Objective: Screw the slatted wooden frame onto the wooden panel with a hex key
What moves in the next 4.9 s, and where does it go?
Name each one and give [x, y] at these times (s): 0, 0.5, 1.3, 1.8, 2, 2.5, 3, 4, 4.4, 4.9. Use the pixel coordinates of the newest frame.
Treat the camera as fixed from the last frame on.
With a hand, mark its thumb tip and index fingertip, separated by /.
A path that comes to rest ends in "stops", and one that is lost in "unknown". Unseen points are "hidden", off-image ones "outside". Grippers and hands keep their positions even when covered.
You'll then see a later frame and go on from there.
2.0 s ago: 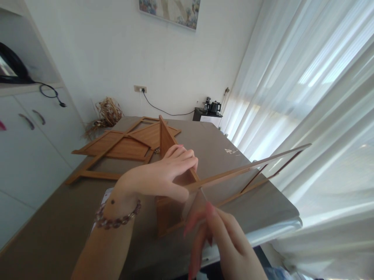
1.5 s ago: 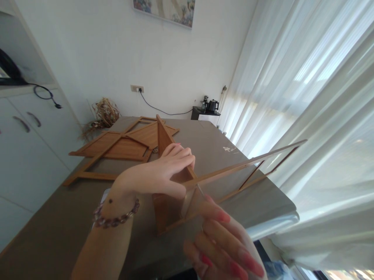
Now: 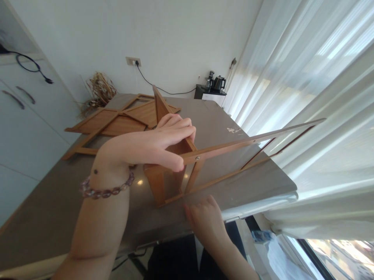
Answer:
long slatted wooden frame: [251, 141] [249, 142] [246, 142] [245, 143] [245, 142] [243, 143] [239, 141] [238, 142] [233, 141] [218, 144]
wooden shelf panel: [162, 111] [162, 111] [158, 112] [157, 111] [158, 111] [157, 113] [155, 114] [152, 114] [148, 113] [137, 117]
right hand: [187, 204]/[191, 217] [187, 204]/[191, 217] [193, 205]/[193, 213] [198, 200]/[193, 203] [190, 201]/[187, 200] [186, 198]/[188, 198] [187, 198]/[187, 200] [187, 198]/[188, 200] [192, 206]/[193, 199] [201, 209]/[207, 202]

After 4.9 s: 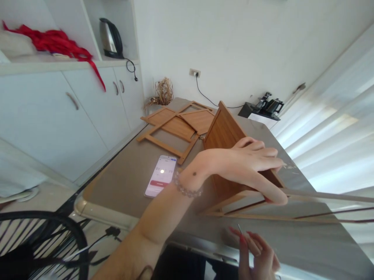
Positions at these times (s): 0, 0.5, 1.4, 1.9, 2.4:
small metal hex key: [240, 230] [285, 215] [292, 206] [294, 204] [300, 218]
long slatted wooden frame: [333, 198] [368, 201] [371, 205] [365, 202] [370, 201]
wooden shelf panel: [223, 134] [235, 134] [241, 134] stops
left hand: [284, 202]/[264, 180] [276, 203]/[264, 180] [268, 196]/[263, 179] stops
right hand: [241, 242]/[247, 237] [291, 231]/[297, 259] [308, 221]/[311, 251] [297, 209]/[318, 253] [303, 207]/[306, 251]

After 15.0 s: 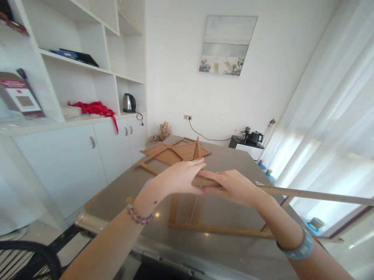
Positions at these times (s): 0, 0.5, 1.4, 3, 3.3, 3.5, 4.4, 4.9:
long slatted wooden frame: [288, 193] [291, 199] [292, 200] hidden hidden hidden [294, 202] [297, 206]

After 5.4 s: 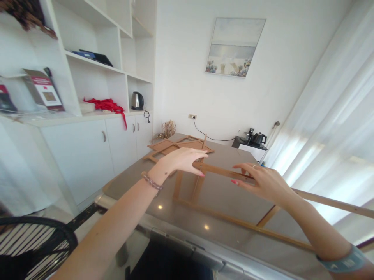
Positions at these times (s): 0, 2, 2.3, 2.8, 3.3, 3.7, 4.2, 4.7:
long slatted wooden frame: [294, 192] [215, 160] [257, 177] [274, 180] [273, 181] [278, 185] stops
left hand: [205, 177]/[210, 156] [207, 160]/[209, 156] [202, 165]/[204, 154] [204, 166]/[203, 155] [203, 164]/[201, 151] [189, 202]/[172, 176] [187, 205]/[175, 182] [188, 203]/[176, 185]

